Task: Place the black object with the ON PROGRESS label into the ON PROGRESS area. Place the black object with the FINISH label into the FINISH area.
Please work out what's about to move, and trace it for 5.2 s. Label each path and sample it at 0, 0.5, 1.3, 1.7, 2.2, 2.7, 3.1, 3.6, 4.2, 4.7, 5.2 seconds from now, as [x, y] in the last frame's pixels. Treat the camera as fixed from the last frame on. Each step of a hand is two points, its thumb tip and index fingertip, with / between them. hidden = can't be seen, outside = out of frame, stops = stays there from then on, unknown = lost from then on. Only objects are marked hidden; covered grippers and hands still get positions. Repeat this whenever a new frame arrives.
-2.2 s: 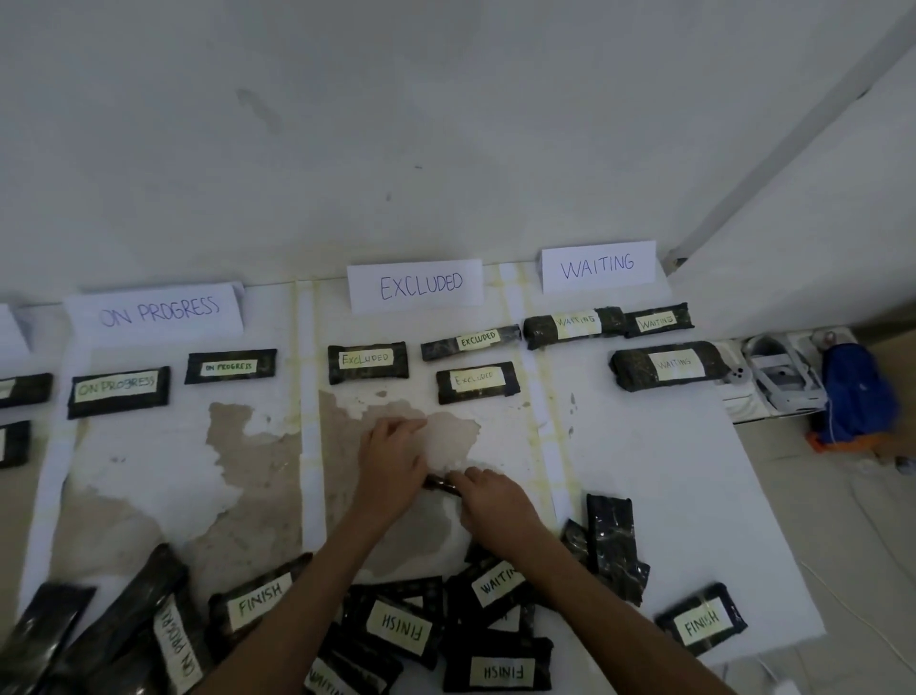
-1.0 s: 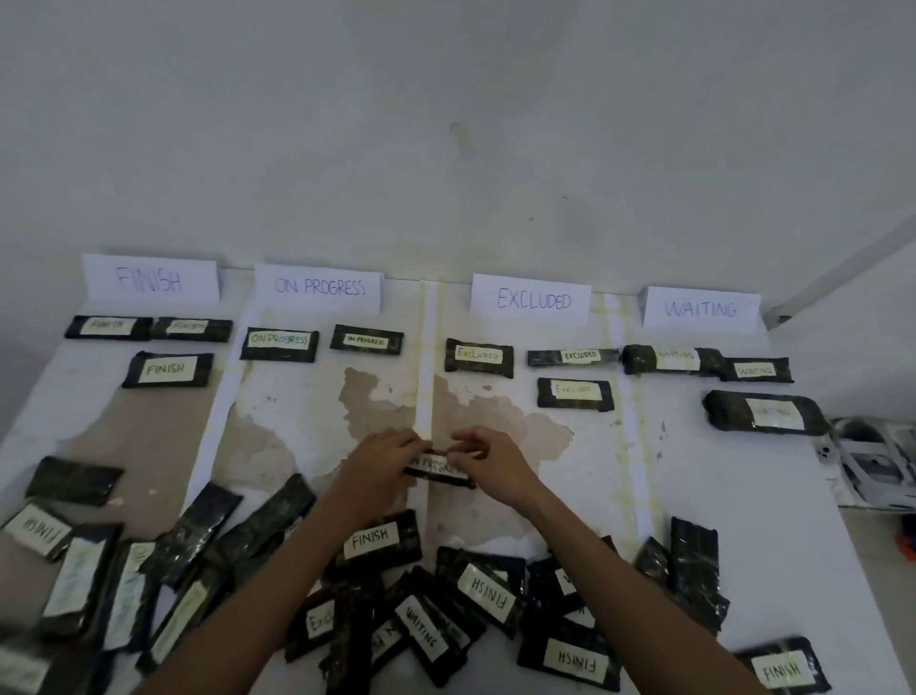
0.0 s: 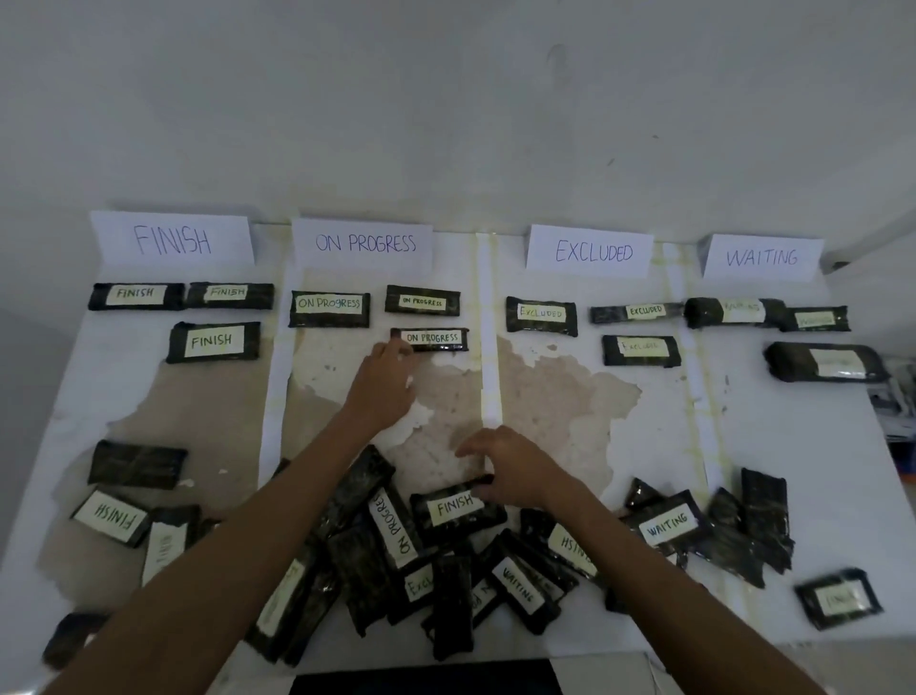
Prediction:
black packet labeled FINISH: [458, 506] [446, 504] [283, 382] [164, 353] [124, 342] [136, 341] stops
black packet labeled ON PROGRESS: [137, 464] [137, 464] [137, 464] [137, 464] [137, 464] [119, 462] [149, 447] [215, 436] [335, 349] stops
black packet labeled WAITING: [358, 484] [358, 484] [358, 484] [358, 484] [358, 484] [358, 484] [358, 484] [358, 484] [358, 484] [332, 449] [351, 418]
left hand: [409, 385]/[417, 355] [367, 463]/[378, 437] [202, 430]/[206, 399] [123, 374]/[105, 348] [86, 360]/[73, 340] [82, 398]/[66, 371] [109, 456]/[99, 428] [166, 450]/[170, 429] [288, 372]/[283, 339] [286, 402]/[282, 368] [290, 436]/[286, 400]
right hand: [474, 486]/[461, 452] [499, 552]/[462, 490] [287, 410]/[267, 349] [150, 377]/[158, 323] [127, 369]/[127, 323] [119, 476]/[118, 431] [167, 444]/[174, 438] [218, 456]/[221, 417] [341, 367]/[343, 330] [308, 426]/[320, 380] [327, 434]/[320, 428]

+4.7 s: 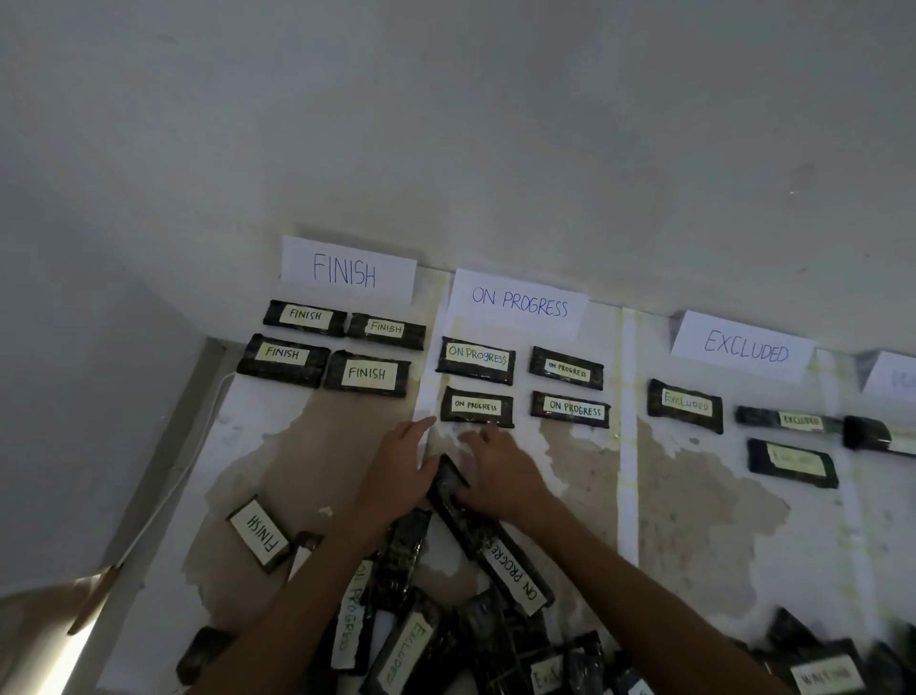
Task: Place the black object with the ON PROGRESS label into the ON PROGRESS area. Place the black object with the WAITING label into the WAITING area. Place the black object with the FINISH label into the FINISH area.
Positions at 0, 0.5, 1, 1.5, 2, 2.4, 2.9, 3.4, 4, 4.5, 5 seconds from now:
black packet labeled WAITING: [455, 502] [489, 481] [495, 500] [601, 529] [846, 578] [908, 524] [884, 483] [894, 488] stops
left hand: [436, 451]/[433, 415] [443, 490]/[440, 451] [461, 481]/[454, 445] [581, 527]/[590, 515] [788, 565]/[791, 524] [841, 548]/[847, 517] [856, 546]/[858, 519] [885, 587]/[873, 561] outside outside [898, 595]/[898, 586]
right hand: [452, 480]/[464, 433] [480, 497]/[470, 487] [503, 518]/[497, 486] [603, 585]/[613, 518] [875, 630]/[865, 563] outside outside/[902, 476] outside outside outside outside

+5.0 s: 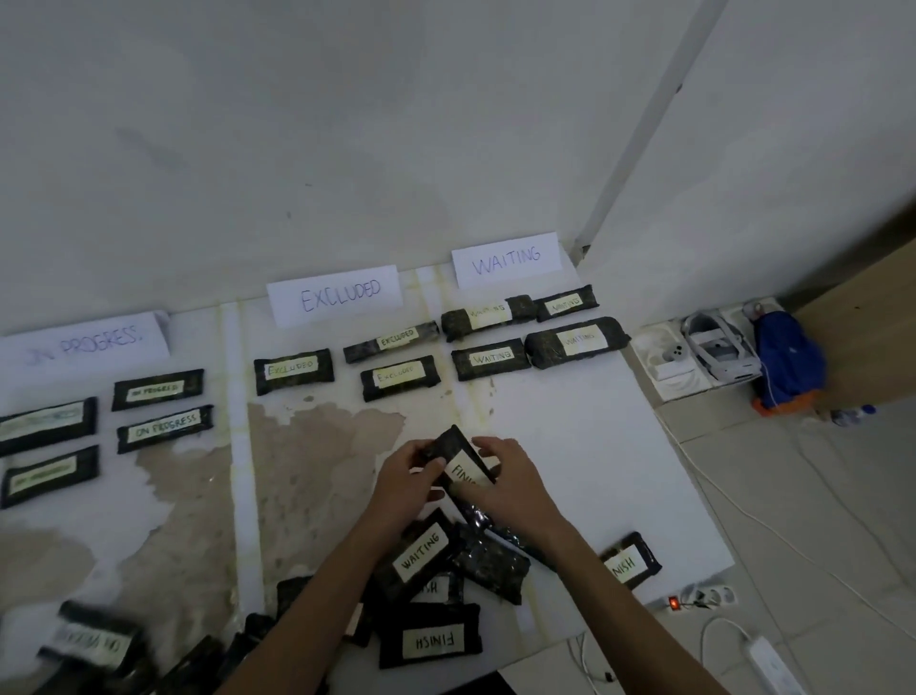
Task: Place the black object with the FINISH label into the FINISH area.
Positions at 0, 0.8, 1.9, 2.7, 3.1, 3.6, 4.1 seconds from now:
black packet labeled FINISH: [461, 461] [204, 516] outside outside stops
left hand: [438, 456]/[442, 447] [147, 545]/[145, 516] outside outside outside outside outside
right hand: [453, 480]/[468, 443] [220, 543]/[214, 487] outside outside outside outside outside

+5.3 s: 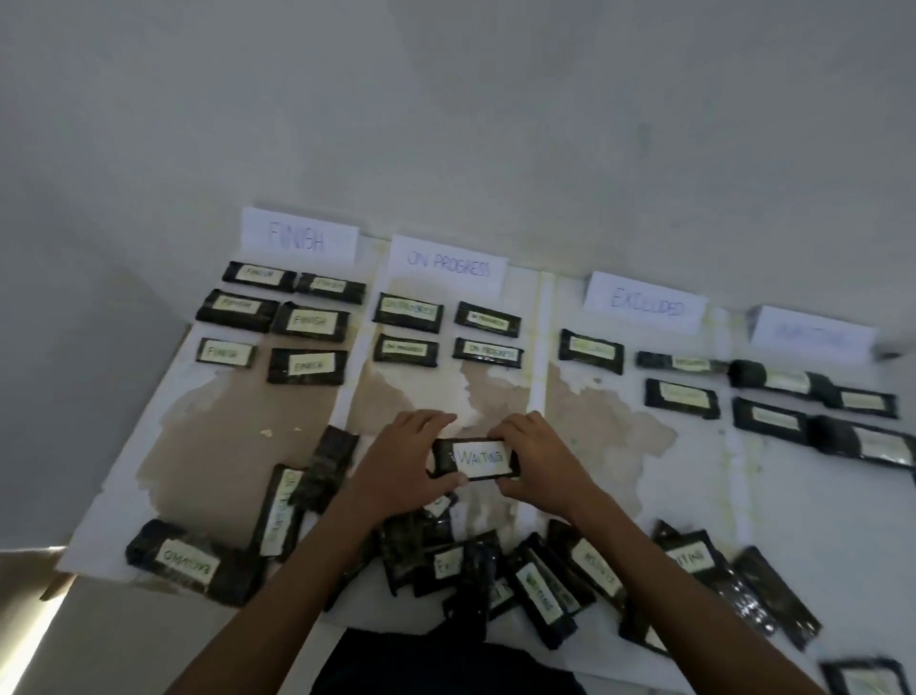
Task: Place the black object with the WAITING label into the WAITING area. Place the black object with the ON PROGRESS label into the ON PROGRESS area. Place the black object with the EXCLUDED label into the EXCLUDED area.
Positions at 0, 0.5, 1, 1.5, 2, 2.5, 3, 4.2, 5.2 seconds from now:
black packet labeled WAITING: [477, 459] [707, 480] [781, 467] stops
black packet labeled ON PROGRESS: [777, 595] [777, 595] [777, 595] [777, 595] [757, 583] [808, 559] [757, 509] [491, 389] [486, 386]
black packet labeled ON PROGRESS: [438, 503] [438, 503] [438, 503] [438, 503] [438, 503] [438, 503] [438, 503] [438, 503] [424, 466]
left hand: [468, 475]/[454, 411] [653, 477]/[653, 434] [725, 483]/[730, 455] [736, 508]/[742, 482] [750, 554]/[747, 530] [789, 549]/[785, 514] [760, 540]/[746, 482] [457, 396]/[483, 369] [415, 469]/[398, 444]
right hand: [501, 481]/[494, 442] [731, 514]/[722, 468] [809, 491]/[804, 460] [810, 521]/[800, 481] [783, 654]/[786, 613] [809, 578]/[798, 557] [756, 522]/[758, 525] [510, 433]/[511, 425] [424, 493]/[434, 485]

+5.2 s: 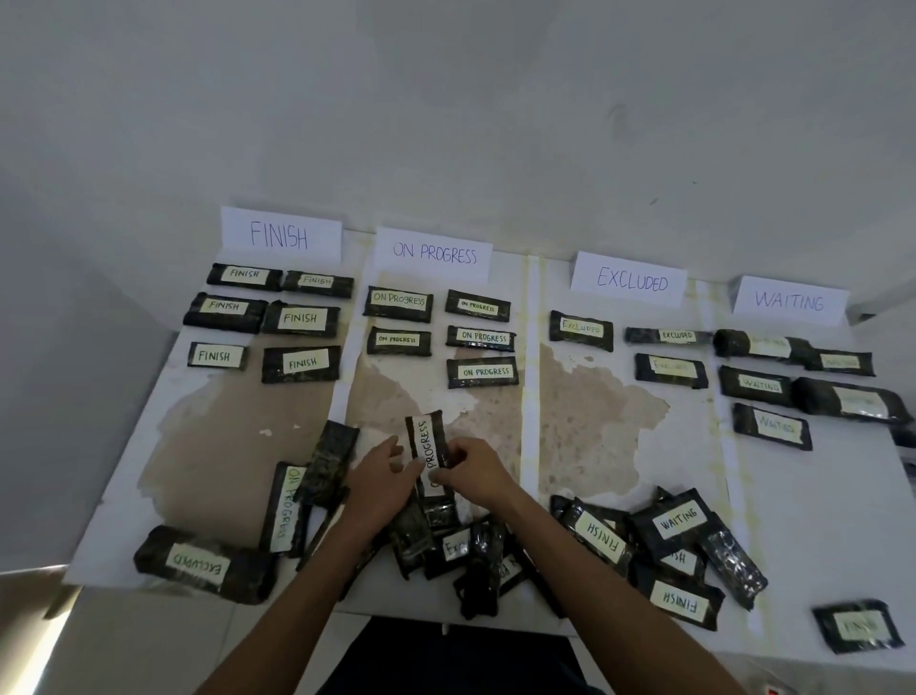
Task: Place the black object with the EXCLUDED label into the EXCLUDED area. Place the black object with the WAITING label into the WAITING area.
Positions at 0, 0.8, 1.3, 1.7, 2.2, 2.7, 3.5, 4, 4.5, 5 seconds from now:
black packet labeled ON PROGRESS: [428, 453] [411, 372] [403, 375] stops
black packet labeled EXCLUDED: [329, 461] hidden hidden [345, 435] [360, 464] [394, 488] [640, 421] [663, 412] [676, 412] [676, 412]
left hand: [420, 456]/[400, 434] [412, 380]/[422, 349] [379, 420]/[375, 385] [350, 457]/[336, 414] [351, 451]/[362, 436] [407, 466]/[405, 428] [590, 424]/[595, 395] [623, 435]/[630, 403] [631, 490]/[632, 461] [669, 479]/[675, 448]
right hand: [430, 478]/[439, 470] [459, 457]/[456, 444] [436, 466]/[432, 432] [429, 476]/[430, 438] [382, 463]/[383, 422] [419, 499]/[388, 455] [668, 447]/[664, 421] [686, 436]/[679, 399] [694, 532]/[662, 495] [713, 549]/[690, 507]

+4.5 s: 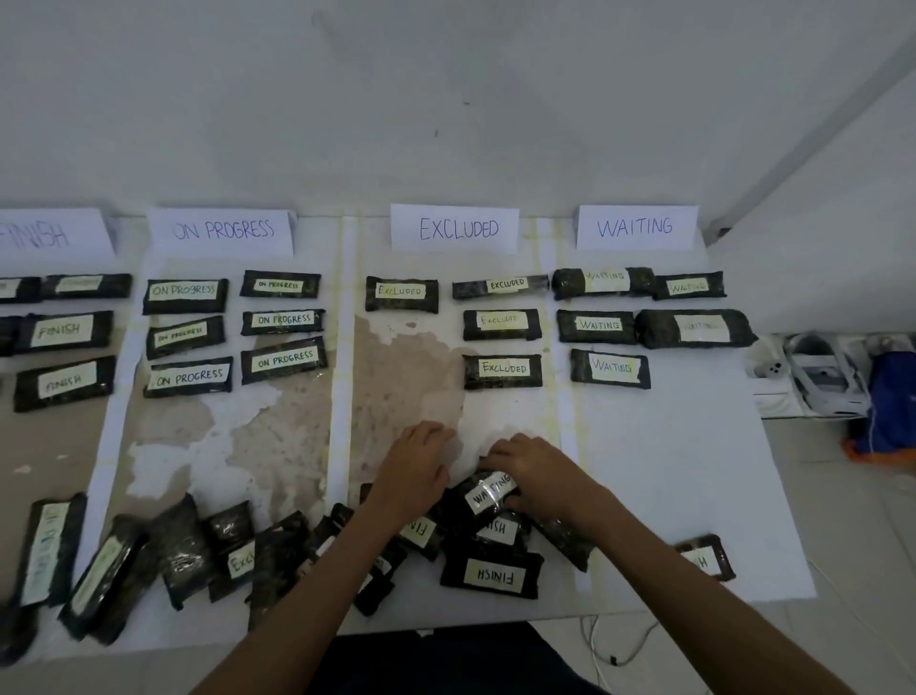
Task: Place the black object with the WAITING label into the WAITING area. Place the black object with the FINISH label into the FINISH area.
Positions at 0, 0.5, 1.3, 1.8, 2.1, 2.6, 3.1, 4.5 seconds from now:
black packet labeled WAITING: [485, 494] [497, 489] [692, 386] [689, 390] [689, 390] [689, 390] [689, 390] hidden
black packet labeled FINISH: [701, 560] [701, 560] [701, 560] [701, 560] [685, 568] [640, 514] [451, 437] [44, 446]
left hand: [438, 467]/[448, 433] [478, 447]/[487, 412] [638, 439]/[654, 406] [636, 471]/[651, 447] [630, 526]/[646, 503] [596, 491]/[609, 458] [398, 440]/[401, 407] [47, 528]/[37, 503]
right hand: [508, 500]/[479, 464] [532, 514]/[511, 473] [706, 403]/[704, 369] [702, 453]/[703, 414] [722, 586]/[693, 525] [664, 553]/[660, 509] [463, 471]/[462, 417] [54, 471]/[58, 424]

